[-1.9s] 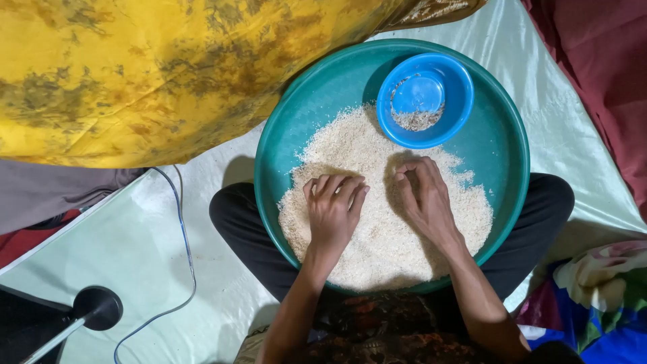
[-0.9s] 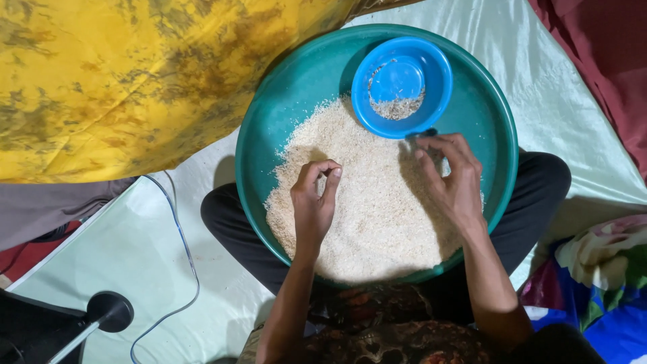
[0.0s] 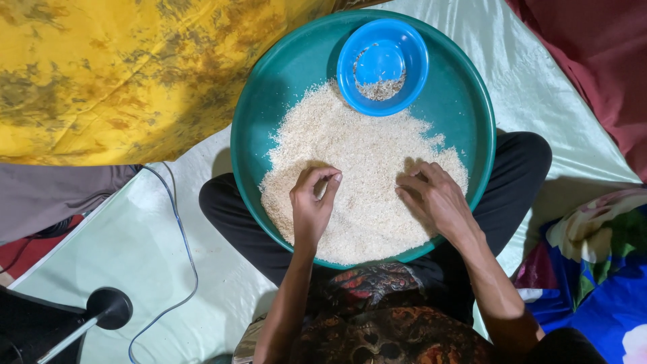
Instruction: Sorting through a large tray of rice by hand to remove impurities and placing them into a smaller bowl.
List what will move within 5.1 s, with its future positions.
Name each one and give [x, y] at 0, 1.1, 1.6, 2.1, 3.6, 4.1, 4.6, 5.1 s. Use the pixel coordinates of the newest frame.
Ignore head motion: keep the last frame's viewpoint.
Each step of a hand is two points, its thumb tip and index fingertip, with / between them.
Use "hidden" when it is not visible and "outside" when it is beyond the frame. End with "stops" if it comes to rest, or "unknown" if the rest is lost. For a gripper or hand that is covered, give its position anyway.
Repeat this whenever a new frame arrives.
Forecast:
pile of white rice: [362, 177] [363, 178] [362, 179] [365, 181] [365, 181] [365, 181] [370, 188] [362, 190]
left hand: [341, 174]/[341, 173] [341, 173]/[342, 171] [338, 175]/[339, 173] [324, 181]/[325, 180] [344, 152]/[349, 150] [387, 93]/[386, 71] [326, 137]/[317, 108] [343, 145]/[346, 121]
right hand: [398, 193]/[399, 188] [403, 188]/[401, 182] [393, 188]/[395, 187] [385, 192]/[386, 189] [402, 152]/[397, 152] [427, 84]/[419, 68] [404, 145]/[405, 117] [386, 158]/[372, 137]

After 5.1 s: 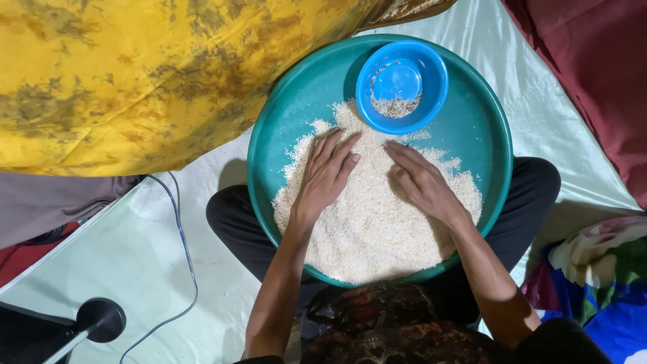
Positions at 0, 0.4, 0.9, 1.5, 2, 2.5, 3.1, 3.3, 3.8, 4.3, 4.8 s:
left hand: [358, 155]/[361, 132] [358, 168]/[356, 145] [343, 173]/[345, 157] [347, 170]/[352, 157] [328, 185]/[331, 173] [318, 194]/[319, 184] [321, 174]/[319, 161] [326, 156]/[329, 147] [322, 154]/[324, 154] [328, 197]/[334, 190] [326, 207]/[326, 198]
right hand: [399, 170]/[386, 149] [387, 195]/[387, 186] [387, 194]/[386, 191] [420, 139]/[415, 136] [401, 158]/[397, 153] [357, 153]/[343, 150] [352, 151]/[350, 148] [362, 158]/[360, 152] [360, 158]/[357, 152] [364, 187]/[346, 182] [351, 215]/[348, 206]

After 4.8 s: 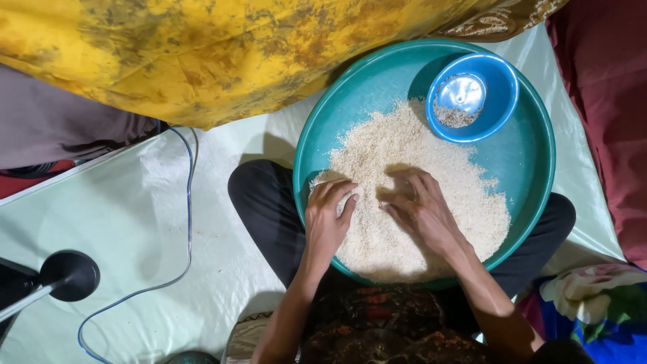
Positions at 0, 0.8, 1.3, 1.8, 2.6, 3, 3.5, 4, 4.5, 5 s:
left hand: [356, 194]/[358, 185] [350, 204]/[350, 194] [350, 215]/[351, 206] [346, 207]/[344, 194] [368, 196]/[372, 171] [347, 198]/[357, 186] [357, 206]/[361, 196] [364, 221]/[366, 211] [389, 244]/[388, 231] [403, 270]/[411, 220]
right hand: [380, 206]/[378, 198] [396, 215]/[386, 210] [414, 205]/[406, 196] [388, 222]/[384, 197] [430, 218]/[419, 194] [421, 206]/[416, 197] [381, 236]/[382, 229] [425, 227]/[421, 224] [422, 253]/[424, 246] [417, 262]/[426, 247]

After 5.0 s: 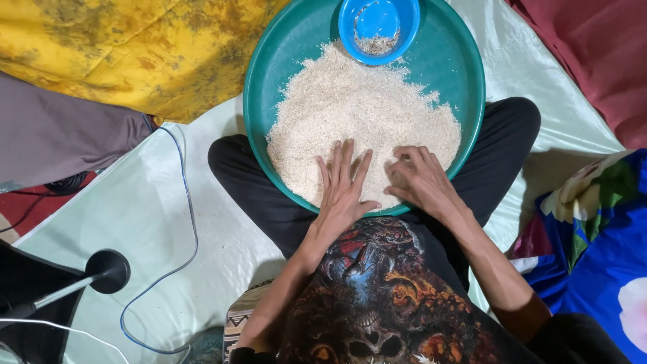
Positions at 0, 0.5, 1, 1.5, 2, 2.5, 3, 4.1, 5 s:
left hand: [380, 204]/[370, 150] [352, 157]/[337, 118] [355, 155]/[341, 118] [337, 152]/[327, 129] [331, 157]/[328, 142] [351, 155]/[347, 139] [356, 154]/[352, 140] [363, 213]/[349, 152] [348, 211]/[327, 149]
right hand: [389, 191]/[393, 174] [403, 156]/[401, 148] [389, 151]/[392, 138] [361, 158]/[365, 132] [384, 160]/[373, 142] [418, 137]/[416, 132] [418, 189]/[404, 188] [400, 213]/[380, 208] [367, 215]/[366, 161]

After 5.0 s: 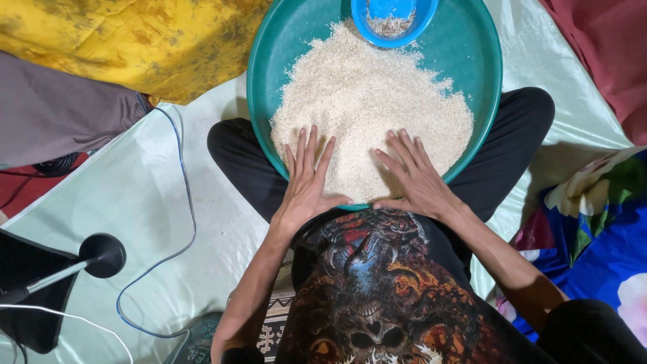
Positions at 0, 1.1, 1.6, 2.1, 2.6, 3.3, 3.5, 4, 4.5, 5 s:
left hand: [353, 203]/[334, 138] [347, 159]/[346, 120] [323, 150]/[321, 144] [319, 150]/[317, 146] [320, 152]/[318, 149] [324, 126]/[323, 125] [334, 114]/[331, 110] [329, 113]/[328, 111] [333, 115]/[332, 113] [381, 39]/[381, 32]
right hand: [373, 208]/[373, 152] [411, 139]/[410, 135] [374, 147]/[369, 143] [343, 146]/[341, 142] [345, 143]/[345, 142] [358, 139]/[360, 134] [366, 133]/[368, 129] [379, 123]/[380, 121] [370, 124]/[373, 120] [406, 45]/[409, 41]

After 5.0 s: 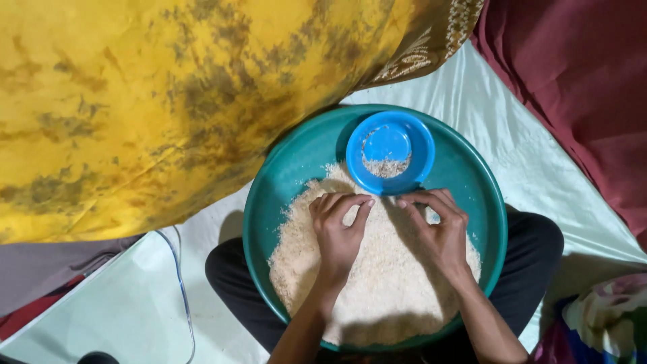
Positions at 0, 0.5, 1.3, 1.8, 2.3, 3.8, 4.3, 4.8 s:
pile of white rice: [372, 261] [372, 261] [372, 261] [372, 261] [372, 261] [371, 247] stops
left hand: [373, 200]/[372, 198] [369, 186]/[364, 187] [336, 230]/[336, 227] [360, 237]/[364, 233] [361, 218]/[363, 220] [348, 216]/[353, 210] stops
right hand: [399, 203]/[401, 201] [415, 183]/[417, 184] [391, 206]/[388, 203] [399, 216]/[399, 216] [424, 196]/[424, 192] [393, 231]/[389, 229] [409, 230]/[406, 226] [394, 235]/[390, 231]

